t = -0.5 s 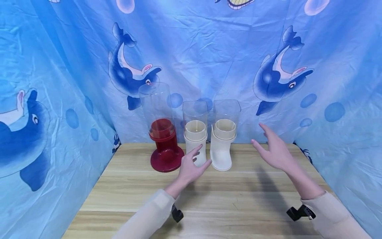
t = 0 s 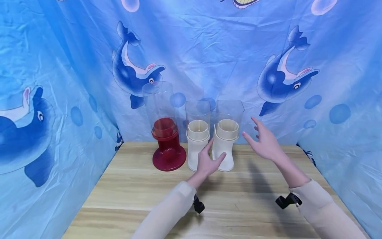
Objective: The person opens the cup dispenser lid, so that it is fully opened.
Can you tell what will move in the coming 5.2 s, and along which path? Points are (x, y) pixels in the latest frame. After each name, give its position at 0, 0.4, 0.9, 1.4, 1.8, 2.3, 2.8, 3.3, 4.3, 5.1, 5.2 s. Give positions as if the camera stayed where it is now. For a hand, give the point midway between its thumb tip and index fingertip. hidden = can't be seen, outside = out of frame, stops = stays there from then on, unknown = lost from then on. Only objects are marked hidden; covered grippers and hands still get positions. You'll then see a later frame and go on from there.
cream cup dispenser base: (225, 145) (225, 145) (225, 144) (225, 145) (229, 146) (233, 152) (228, 161) (221, 171) (214, 180) stops
clear plastic dispenser lid: (229, 116) (229, 116) (229, 116) (230, 116) (236, 117) (240, 121) (237, 127) (229, 138) (218, 149) stops
left hand: (216, 146) (218, 139) (219, 135) (219, 134) (223, 135) (227, 141) (224, 149) (217, 160) (208, 171) (204, 171) (203, 168)
right hand: (245, 124) (241, 119) (235, 117) (233, 118) (239, 119) (244, 124) (243, 132) (235, 144) (224, 155) (225, 158) (224, 159)

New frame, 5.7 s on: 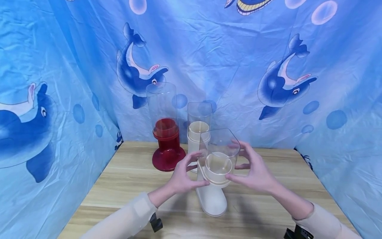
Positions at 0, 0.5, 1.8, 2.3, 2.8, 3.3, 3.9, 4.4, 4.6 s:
right hand: (226, 159) (229, 160) (230, 154) (228, 155) (227, 155) (228, 151) (230, 150) (233, 137) (228, 130)

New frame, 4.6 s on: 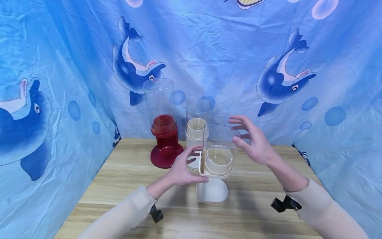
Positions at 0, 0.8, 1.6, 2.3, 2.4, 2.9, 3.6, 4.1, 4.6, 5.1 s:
right hand: (226, 128) (204, 138) (206, 144) (206, 141) (210, 138) (220, 148) (218, 151) (220, 151) (219, 151) (220, 147)

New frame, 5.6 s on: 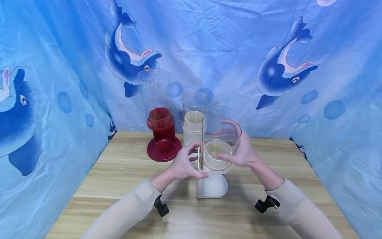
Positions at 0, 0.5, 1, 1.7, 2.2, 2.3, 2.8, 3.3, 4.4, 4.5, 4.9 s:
clear plastic dispenser lid: (221, 140) (222, 140) (224, 141) (226, 143) (225, 141) (225, 140) (223, 137) (223, 136) (245, 120) (250, 118) (264, 121)
right hand: (217, 140) (219, 141) (222, 139) (217, 138) (211, 135) (210, 137) (210, 136) (209, 136) (240, 101) (247, 98) (260, 101)

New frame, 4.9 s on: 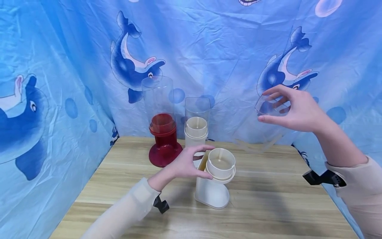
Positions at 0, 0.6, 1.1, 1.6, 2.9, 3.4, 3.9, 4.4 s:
cream cup dispenser base: (216, 178) (217, 179) (215, 177) (215, 176) (228, 151) (224, 145) stops
clear plastic dispenser lid: (264, 125) (268, 127) (266, 135) (268, 141) (259, 155) (255, 156) stops
left hand: (211, 163) (219, 163) (218, 157) (218, 159) (233, 130) (232, 125) stops
right hand: (260, 106) (264, 110) (262, 115) (263, 124) (255, 136) (251, 135) stops

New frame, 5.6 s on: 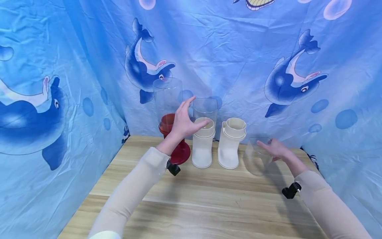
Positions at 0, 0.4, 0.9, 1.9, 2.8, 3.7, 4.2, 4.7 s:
cream cup dispenser with clear lid: (204, 133) (204, 133) (203, 131) (203, 132) (203, 132) (203, 135) (204, 139) (211, 153)
left hand: (199, 108) (196, 111) (197, 111) (197, 112) (197, 112) (196, 113) (197, 116) (202, 132)
right hand: (261, 145) (262, 144) (262, 143) (228, 118) (206, 130) (202, 134) (204, 138) (211, 153)

